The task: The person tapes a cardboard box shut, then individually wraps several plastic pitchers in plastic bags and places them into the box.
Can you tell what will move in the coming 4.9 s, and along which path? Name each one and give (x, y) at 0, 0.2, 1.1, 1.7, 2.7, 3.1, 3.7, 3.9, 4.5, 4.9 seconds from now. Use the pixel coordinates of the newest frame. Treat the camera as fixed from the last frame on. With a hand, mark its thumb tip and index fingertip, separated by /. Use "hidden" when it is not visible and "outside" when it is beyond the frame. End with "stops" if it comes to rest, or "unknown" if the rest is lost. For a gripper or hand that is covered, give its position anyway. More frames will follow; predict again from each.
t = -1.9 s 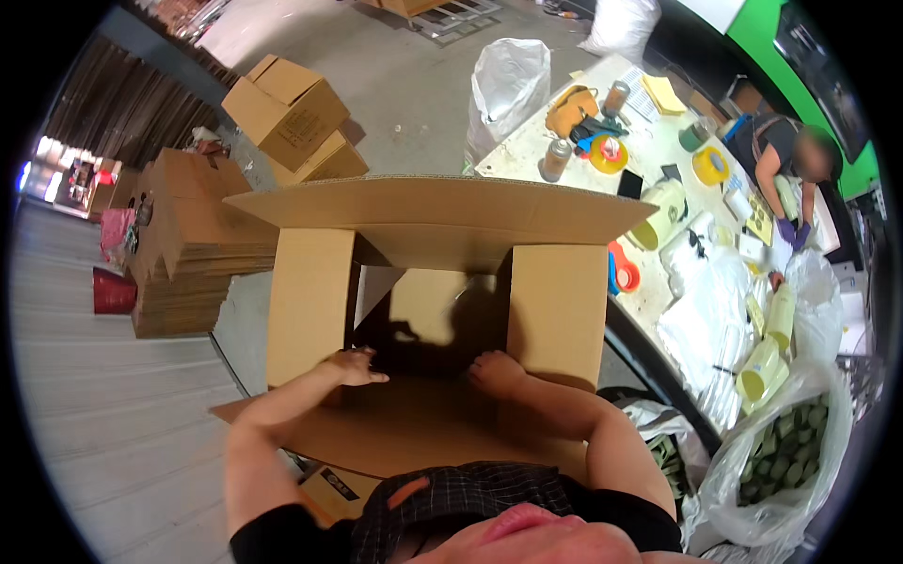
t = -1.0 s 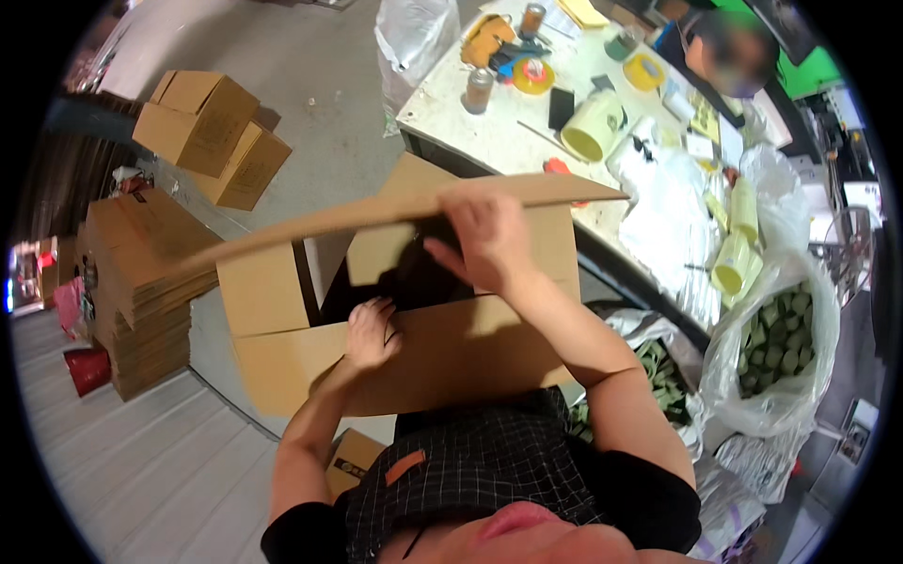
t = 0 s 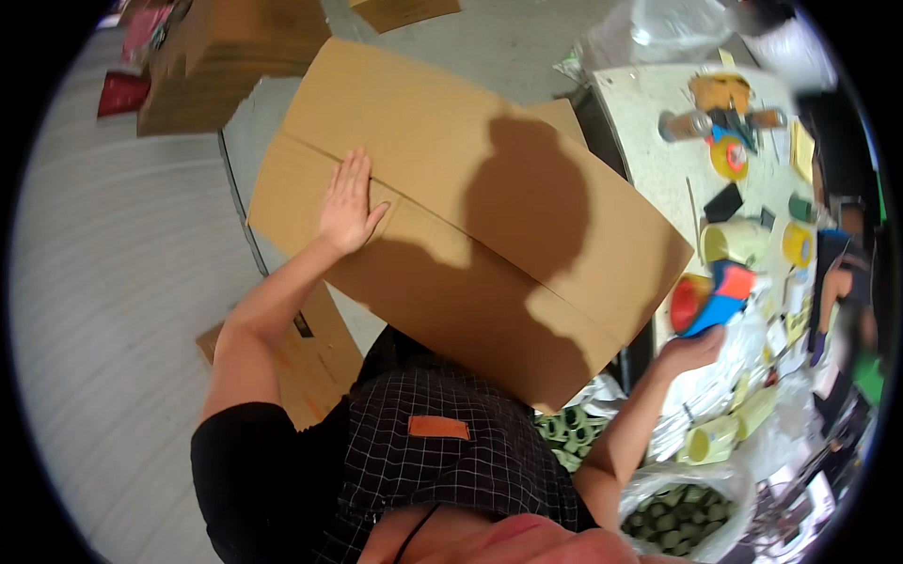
large cardboard box: (459, 226) (445, 209) (450, 207) (466, 226) (422, 232) (402, 136) (512, 189) (536, 172) (502, 162) (532, 206)
orange and blue tape dispenser: (710, 299) (456, 219) (316, 143) (656, 373) (689, 291) stops
left hand: (383, 200)/(367, 153) (400, 192)/(388, 153) (323, 126)/(314, 131) (302, 85)/(289, 85) (218, 168)/(228, 169) (284, 297)/(286, 287) (493, 282)/(497, 253) (525, 246)/(530, 226) (499, 244)/(501, 220) (509, 318)/(523, 307)
right hand: (715, 324)/(704, 321) (485, 229)/(495, 232) (340, 150)/(338, 126) (650, 408)/(666, 368) (588, 316)/(620, 314) (537, 316)/(553, 311) (559, 371)/(562, 369) (541, 393)/(535, 390) (666, 423)/(660, 428) (688, 410)/(685, 415)

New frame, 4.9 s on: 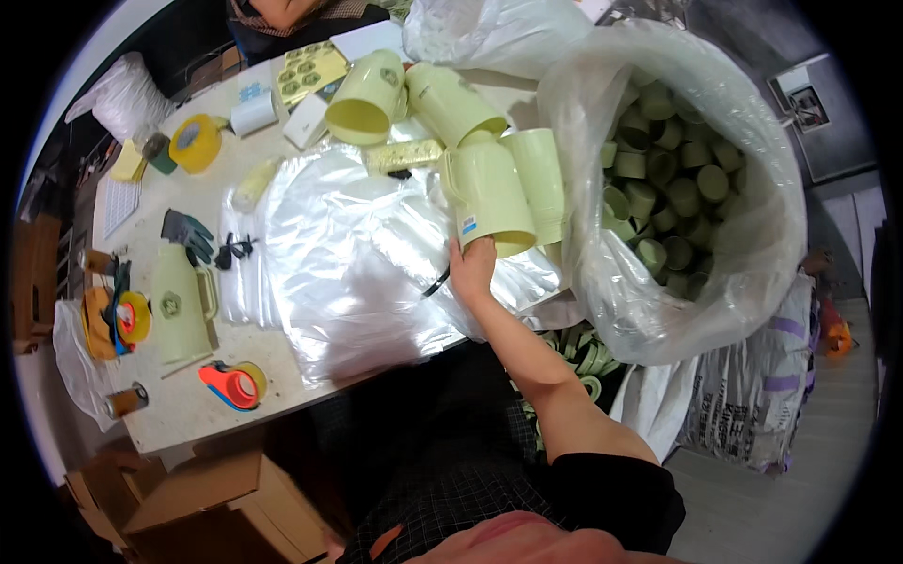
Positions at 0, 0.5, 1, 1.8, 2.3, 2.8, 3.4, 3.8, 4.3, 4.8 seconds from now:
large cardboard box: (233, 515) (247, 548) (253, 559) (258, 523) stops
pale green plastic pitcher: (488, 195) (537, 322) (450, 447) (419, 508) (409, 466) (439, 442) (414, 448) (430, 458) stops
large clear bag of green caps: (670, 190) (670, 190) (670, 190) (670, 190) (661, 212) (666, 286) (657, 291) (660, 314) (663, 316) (660, 287)
left hand: (338, 530)/(320, 523) (295, 483)/(265, 479) (255, 493)/(238, 502) (372, 477)/(364, 464) (361, 456)/(355, 451) (389, 435)/(377, 434) (370, 443)/(355, 447) (369, 457)/(361, 456) (374, 451)/(367, 448) (373, 455)/(367, 450)
right hand: (451, 240)/(467, 237) (568, 368)/(573, 349) (523, 448)/(527, 430) (402, 450)/(413, 433) (598, 266)/(610, 255) (616, 346)/(621, 336) (622, 309)/(628, 296) (623, 315)/(632, 300) (623, 319)/(627, 308) (621, 267)/(628, 256)

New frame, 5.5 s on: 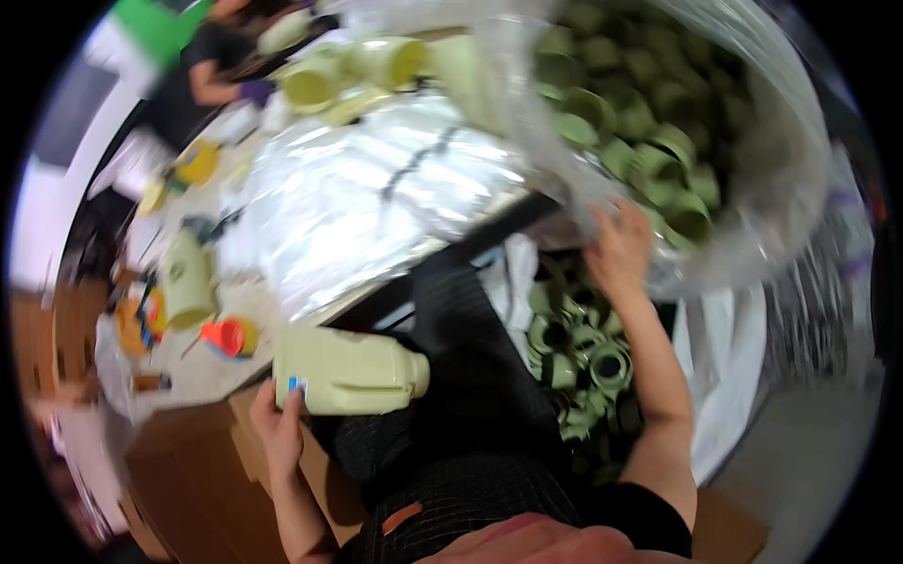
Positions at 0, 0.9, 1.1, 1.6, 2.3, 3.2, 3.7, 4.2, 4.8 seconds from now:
pale green plastic pitcher: (348, 372) (371, 343) (366, 336) (415, 376) (428, 367) (427, 395) (420, 390) (419, 382) (413, 375)
large clear bag of green caps: (652, 141) (653, 116) stops
green ribbed cap: hidden (476, 294) (480, 316) (446, 366) (399, 433) hidden hidden hidden (372, 433)
green base ring: hidden hidden hidden hidden (575, 331) (437, 352) (425, 356) (423, 336) (432, 325)
left hand: (297, 386)/(298, 387) (321, 397)/(325, 383) (283, 391)/(283, 361) (402, 390)/(381, 351) (383, 390)/(379, 366) (407, 404)/(392, 382) (394, 415)/(376, 390) (388, 411)/(380, 389) (361, 226)/(359, 232)
right hand: (602, 241)/(603, 209) (478, 296)/(468, 263) (490, 303)/(466, 289) (531, 341)/(526, 336) (575, 325)/(584, 317) (451, 376)/(438, 336) (429, 381)/(419, 338) (422, 322)/(415, 306) (426, 329)/(406, 290)

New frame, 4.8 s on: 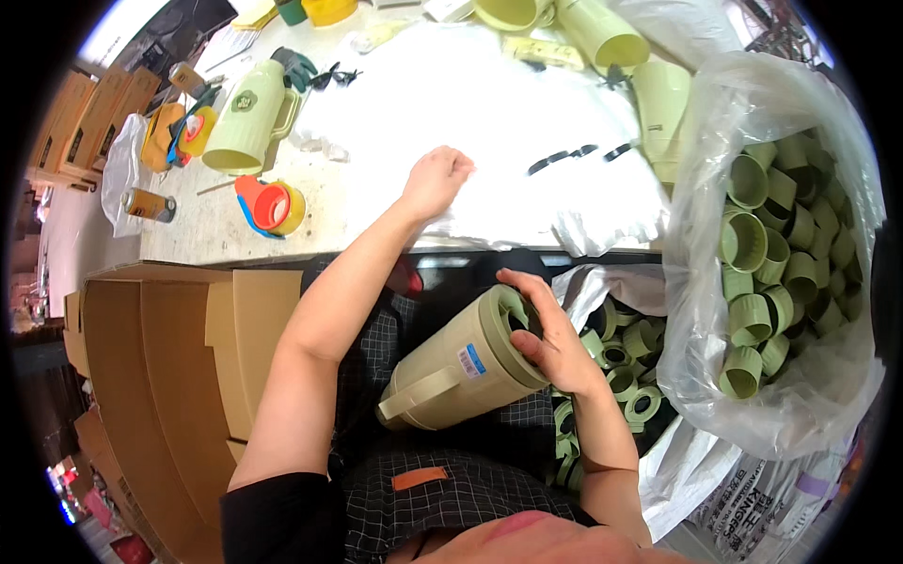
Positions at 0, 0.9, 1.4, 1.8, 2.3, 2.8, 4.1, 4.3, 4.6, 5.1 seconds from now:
pale green plastic pitcher: (459, 367) (460, 368) (460, 368) (460, 368) (467, 346) (179, 397) hidden hidden hidden hidden
pale green plastic pitcher: (250, 118) (250, 118) (250, 118) (250, 118) (250, 118) (250, 118) (233, 115) (237, 90) (379, 280) (456, 358)
green ribbed cap: (391, 415) hidden hidden hidden hidden (215, 482) hidden hidden hidden hidden
green ribbed cap: hidden hidden hidden hidden hidden hidden (622, 341) (551, 353) (585, 338) (526, 385)
green base ring: (516, 336) (518, 339) (518, 339) (518, 339) (478, 314) (160, 341) hidden hidden hidden hidden
small clear plastic bag: (459, 176) (463, 183) (502, 221) (501, 240) (484, 310) (179, 382) hidden hidden hidden hidden
left hand: (469, 169)/(461, 172) (471, 176)/(454, 150) (503, 205)/(508, 208) (466, 235)/(473, 222) (424, 373)/(411, 329) (170, 448)/(149, 421) (244, 133)/(236, 140) (194, 127)/(203, 130) (265, 263)/(285, 243) (303, 263)/(325, 259)
right hand: (507, 336)/(503, 279) (490, 266)/(498, 266) (508, 246)/(518, 245) (539, 253)/(552, 243) (496, 374)/(498, 361) (324, 491)/(281, 451) (645, 334)/(643, 313) (559, 356)/(579, 325) (576, 366)/(616, 296) (538, 396)/(528, 345)

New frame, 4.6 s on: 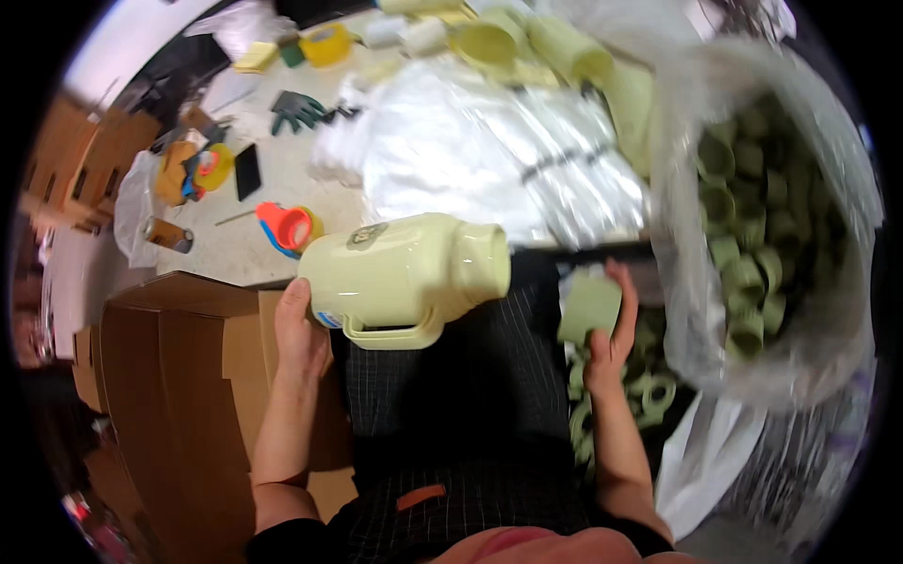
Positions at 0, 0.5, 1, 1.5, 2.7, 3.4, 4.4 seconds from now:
pale green plastic pitcher: (402, 278) (452, 316) (465, 335) (448, 310) (453, 386) (469, 378) (481, 358)
green ribbed cap: (590, 309) (543, 357) hidden hidden hidden hidden hidden
green base ring: hidden hidden hidden hidden (518, 347) (517, 329) (537, 318)
left hand: (293, 277)/(310, 260) (332, 270)/(349, 269) (448, 393)/(427, 366) (455, 385)/(441, 332) (419, 390)/(432, 359) (451, 408)/(437, 363) (416, 282)/(426, 285)
right hand: (585, 333)/(611, 270) (556, 363)/(540, 322) (535, 357)/(536, 338) (602, 314)/(619, 306) (533, 404)/(518, 343) (525, 333)/(526, 301) (519, 299)/(510, 268)

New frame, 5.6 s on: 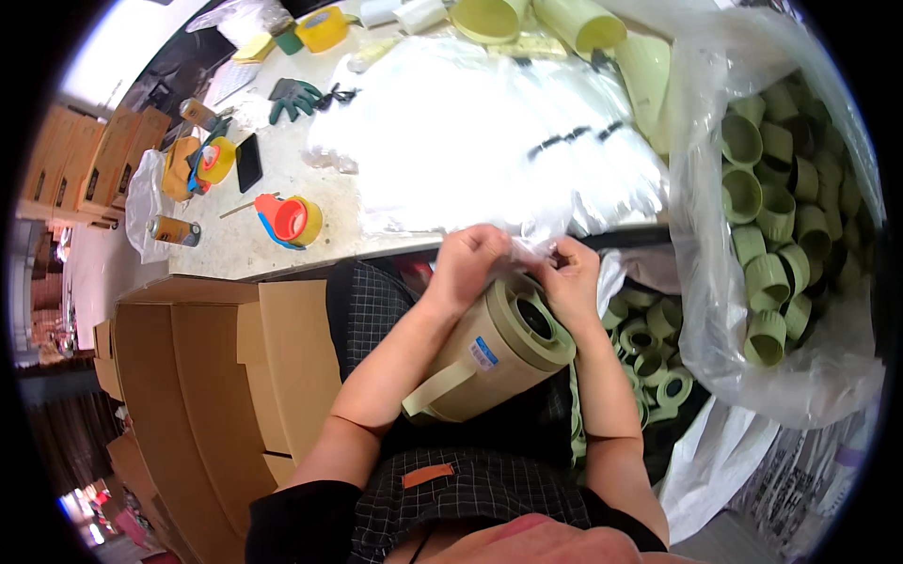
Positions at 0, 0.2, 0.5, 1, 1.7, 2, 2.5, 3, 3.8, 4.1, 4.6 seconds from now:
pale green plastic pitcher: (487, 355) (487, 355) (487, 355) (449, 341) (315, 478) (323, 523) hidden hidden hidden hidden hidden
pale green plastic pitcher: (645, 87) (645, 87) (645, 87) (645, 87) (645, 87) (645, 87) (670, 95) (572, 109) (473, 348) (463, 324) (408, 340)
green ribbed cap: hidden hidden hidden hidden (315, 508) (333, 541) hidden hidden hidden hidden hidden
green ribbed cap: hidden hidden hidden hidden hidden hidden hidden hidden (725, 218) (569, 317) (519, 324)
green base ring: (532, 320) (532, 320) (532, 320) (457, 304) hidden hidden hidden hidden hidden hidden hidden
small clear plastic bag: (525, 226) (526, 244) (521, 259) (492, 323) (316, 470) (320, 515) hidden hidden hidden hidden hidden
left hand: (504, 235)/(509, 253) (477, 223)/(493, 243) (465, 247)/(470, 249) (423, 405)/(395, 374) (288, 466)/(291, 462) (310, 508)/(308, 485) (287, 381)/(287, 356) (366, 286)/(368, 264) (383, 337)/(402, 328) (380, 316)/(401, 307) (330, 366)/(337, 350)
right hand: (525, 259)/(527, 253) (557, 240)/(561, 230) (590, 248)/(599, 241) (482, 396)/(487, 363) (493, 386)/(485, 350) (549, 279)/(550, 252) (685, 149)/(688, 162) (626, 207)/(643, 211) (733, 216)/(745, 218) (619, 301)/(583, 275) (538, 291)/(506, 283)

